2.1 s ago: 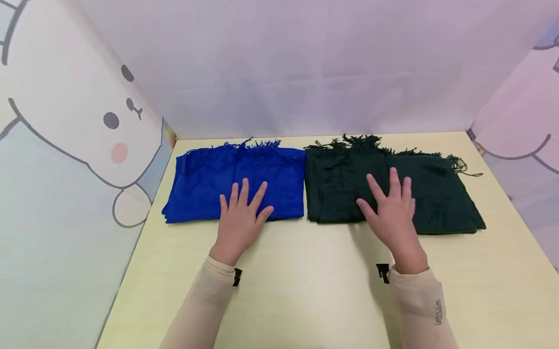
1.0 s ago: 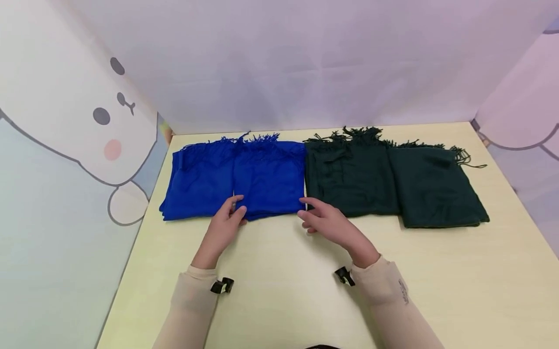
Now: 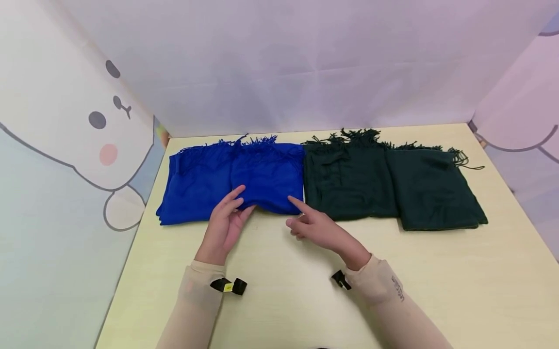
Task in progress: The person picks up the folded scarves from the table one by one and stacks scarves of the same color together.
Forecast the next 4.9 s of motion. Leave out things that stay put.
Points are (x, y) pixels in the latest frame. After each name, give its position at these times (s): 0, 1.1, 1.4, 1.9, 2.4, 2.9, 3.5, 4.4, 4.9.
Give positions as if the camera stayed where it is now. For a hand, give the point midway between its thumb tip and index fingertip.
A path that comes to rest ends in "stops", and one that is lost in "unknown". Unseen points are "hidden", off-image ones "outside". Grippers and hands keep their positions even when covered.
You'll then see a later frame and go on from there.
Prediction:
folded blue fringed scarf: (267, 177) (268, 180) (268, 181) (267, 186) (268, 192) stops
left hand: (240, 193) (241, 206) (241, 206) (238, 212) (238, 218) (238, 223) (209, 217) (200, 213) (196, 211)
right hand: (288, 210) (289, 201) (291, 204) (291, 211) (291, 217) (292, 223) (290, 214) (237, 212) (216, 201)

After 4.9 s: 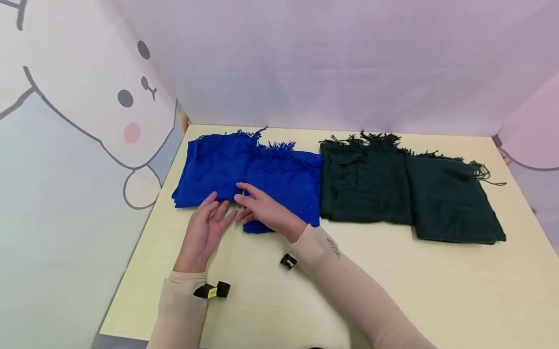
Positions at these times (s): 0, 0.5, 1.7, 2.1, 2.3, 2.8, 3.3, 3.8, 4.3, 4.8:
folded blue fringed scarf: (214, 170) (214, 169) (215, 167) (215, 165) (216, 165) (214, 167) (208, 170) (202, 172) (200, 166) (203, 157)
left hand: (213, 199) (212, 198) (187, 187) (193, 187) (193, 186) (188, 184) (180, 177) (176, 175) (173, 170) (171, 156)
right hand: (233, 190) (227, 189) (237, 189) (232, 184) (231, 182) (230, 181) (231, 170) (233, 165) (235, 162) (237, 152)

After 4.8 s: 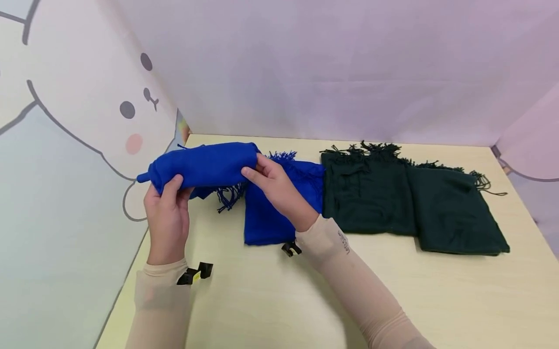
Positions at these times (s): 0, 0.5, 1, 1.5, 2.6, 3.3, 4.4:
folded blue fringed scarf: (205, 168) (215, 158) (250, 145) (281, 119) (283, 143) (284, 167) (288, 189)
left hand: (173, 168) (183, 156) (221, 139) (250, 114) (255, 136) (254, 168) (260, 212)
right hand: (239, 163) (250, 156) (281, 144) (313, 120) (312, 142) (314, 169) (319, 218)

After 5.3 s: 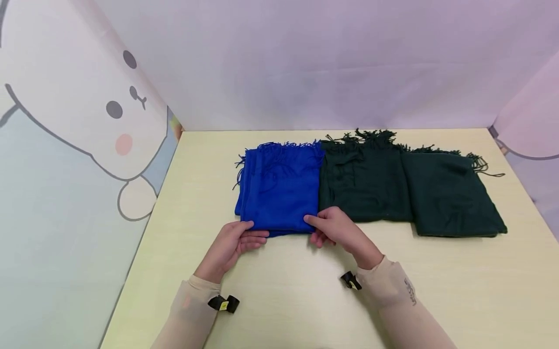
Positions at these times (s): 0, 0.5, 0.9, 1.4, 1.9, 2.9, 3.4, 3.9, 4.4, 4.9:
left hand: (255, 227) (256, 229) (256, 228) (271, 233) (306, 235) (337, 221) (339, 225) (347, 214) (345, 200) (340, 201)
right hand: (311, 229) (312, 231) (312, 232) (322, 228) (382, 220) (413, 212) (403, 203) (409, 198) (405, 214) (408, 200)

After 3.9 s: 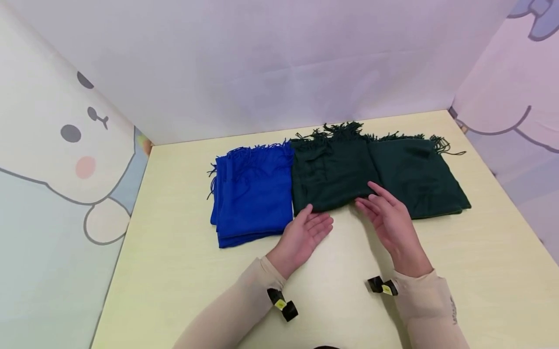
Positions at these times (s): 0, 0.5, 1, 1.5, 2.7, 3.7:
folded dark green fringed scarf: (332, 173) (335, 170) (333, 170) (334, 177) (336, 188) (337, 189)
left hand: (317, 211) (315, 197) (311, 198) (310, 209) (321, 226) (337, 222)
right hand: (373, 189) (371, 205) (374, 190) (378, 193) (386, 223) (456, 216)

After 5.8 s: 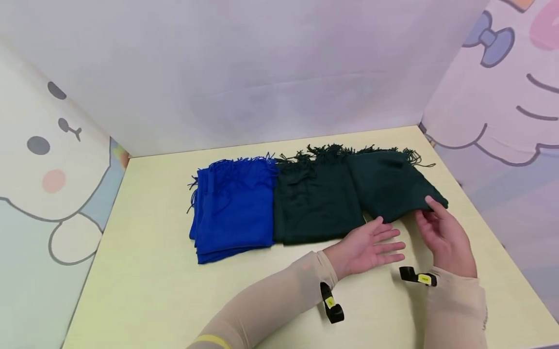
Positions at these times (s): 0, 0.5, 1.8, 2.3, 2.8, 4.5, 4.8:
folded dark green fringed scarf: (393, 185) (392, 185) (393, 185) (394, 188) (399, 188) (406, 168) (387, 162)
left hand: (392, 224) (383, 213) (387, 214) (386, 214) (386, 205) (374, 167) (356, 157)

